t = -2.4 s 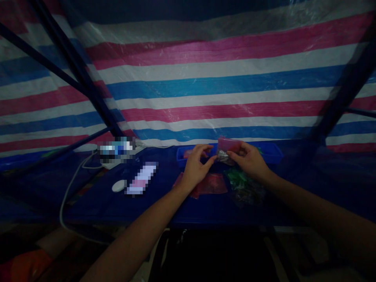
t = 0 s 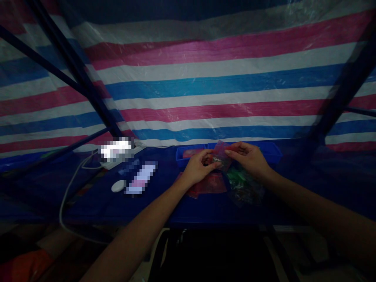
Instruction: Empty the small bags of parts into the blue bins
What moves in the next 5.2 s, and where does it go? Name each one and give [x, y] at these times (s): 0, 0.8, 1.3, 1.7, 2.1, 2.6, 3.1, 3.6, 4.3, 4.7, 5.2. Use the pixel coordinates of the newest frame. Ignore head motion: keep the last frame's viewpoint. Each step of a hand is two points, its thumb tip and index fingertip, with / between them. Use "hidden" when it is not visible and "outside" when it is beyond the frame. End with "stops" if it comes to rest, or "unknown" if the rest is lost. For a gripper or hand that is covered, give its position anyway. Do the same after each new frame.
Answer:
pink zip bag of parts: [220, 157] [201, 147] [193, 143] [195, 147] [198, 151] [195, 151] [192, 152] [188, 152] stops
pink zip bag of parts: [211, 184] [211, 184] [211, 184] [211, 184] [211, 184] [211, 184] [210, 181] [214, 177] [220, 153] [216, 157] [213, 159]
right hand: [227, 152]/[229, 150] [228, 149]/[228, 150] [226, 151]/[226, 150] [225, 153]/[225, 152] [224, 154]/[224, 155] [219, 183]/[211, 168] [219, 186]/[213, 180] [220, 172]/[218, 171] [230, 148]/[231, 146] [224, 154]/[221, 156] [222, 161]/[221, 160]

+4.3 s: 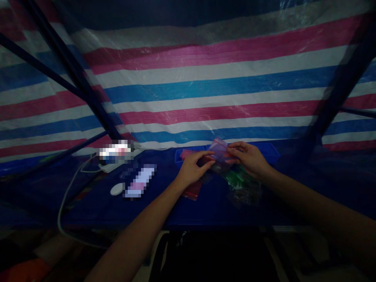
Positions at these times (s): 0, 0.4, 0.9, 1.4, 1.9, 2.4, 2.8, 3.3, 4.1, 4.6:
pink zip bag of parts: [219, 155] [215, 159] [211, 161] [214, 163] [212, 157] [216, 161] [222, 156] [215, 159] [216, 157] [219, 160]
left hand: [214, 163]/[215, 154] [213, 160]/[212, 153] [214, 159]/[209, 145] [215, 160]/[216, 159] [212, 157]/[208, 146] [216, 166]/[217, 151] [216, 161]/[215, 154] [213, 158]/[215, 156] [216, 162]/[216, 162] [220, 165]/[220, 160]
right hand: [228, 150]/[230, 148] [222, 156]/[220, 158] [221, 162]/[219, 162] [221, 163]/[221, 161] [220, 165]/[220, 159] [220, 166]/[218, 163] [223, 157]/[225, 154] [222, 159]/[224, 146] [220, 161]/[219, 160] [222, 160]/[222, 158]

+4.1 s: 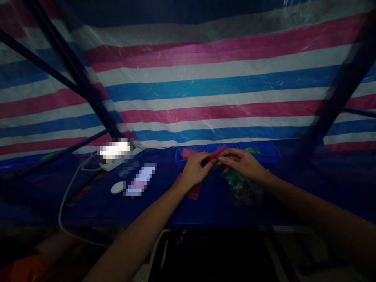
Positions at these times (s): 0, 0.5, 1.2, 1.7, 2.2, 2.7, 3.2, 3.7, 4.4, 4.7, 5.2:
pink zip bag of parts: [216, 156] [220, 159] [196, 147] [195, 152] [189, 153] stops
small clear bag of parts: hidden hidden [201, 173] [201, 173] [201, 173] [201, 173] [206, 175] [215, 175] [216, 161] stops
left hand: [217, 161]/[216, 161] [220, 164]/[220, 159] [191, 145]/[185, 141] [191, 151]/[188, 145] [200, 159]/[200, 153] [200, 160]/[200, 152] [208, 158]/[212, 153] [211, 160]/[215, 157] [216, 163]/[216, 153] stops
right hand: [221, 160]/[220, 159] [223, 159]/[223, 157] [225, 152]/[224, 152] [224, 156]/[223, 154] [221, 165]/[219, 161] [224, 178]/[219, 167] [217, 189]/[207, 185] [220, 180]/[216, 178] [220, 166]/[220, 157] stops

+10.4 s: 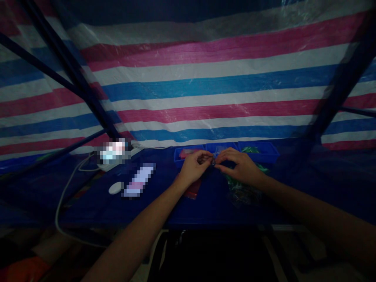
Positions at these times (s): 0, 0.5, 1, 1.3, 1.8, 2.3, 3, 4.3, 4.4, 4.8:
small clear bag of parts: [213, 161] [217, 157] [220, 151] [222, 150] [222, 150] [222, 150] hidden hidden hidden hidden
clear bag of green parts: [234, 183] [234, 183] [234, 183] [234, 182] [227, 175] [226, 176] [223, 172] [219, 171] [219, 172] [223, 173]
left hand: [213, 160]/[213, 156] [217, 164]/[213, 147] [212, 158]/[211, 147] [213, 159]/[213, 149] [214, 160]/[216, 153] [214, 161]/[216, 154] [224, 170]/[218, 147] [218, 167]/[219, 166] [219, 171]/[219, 168] [220, 172]/[222, 170]
right hand: [218, 168]/[216, 165] [220, 162]/[217, 159] [224, 163]/[219, 160] [242, 205]/[222, 178] [220, 184]/[218, 174] [221, 177]/[216, 174] [221, 158]/[218, 157] [220, 166]/[217, 156] stops

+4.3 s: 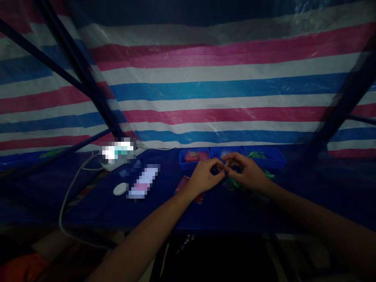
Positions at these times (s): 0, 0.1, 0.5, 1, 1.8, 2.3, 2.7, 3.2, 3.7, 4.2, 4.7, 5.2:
left hand: [225, 172]/[226, 170] [226, 175]/[226, 173] [228, 177]/[229, 175] [224, 175]/[224, 174] [224, 169]/[225, 172] [228, 173]/[229, 174] [227, 173]/[227, 171] [226, 174]/[226, 172] [225, 169]/[226, 168] [225, 167]/[230, 163] [221, 167]/[222, 163] [222, 168]/[218, 155]
right hand: [227, 170]/[224, 160] [227, 172]/[223, 162] [228, 173]/[225, 162] [227, 173]/[223, 163] [228, 169]/[222, 160] [233, 174]/[226, 165] [232, 173]/[226, 164] [231, 172]/[226, 160] [230, 170]/[227, 160] [232, 168]/[231, 166] [229, 169]/[226, 166] [230, 170]/[222, 166]

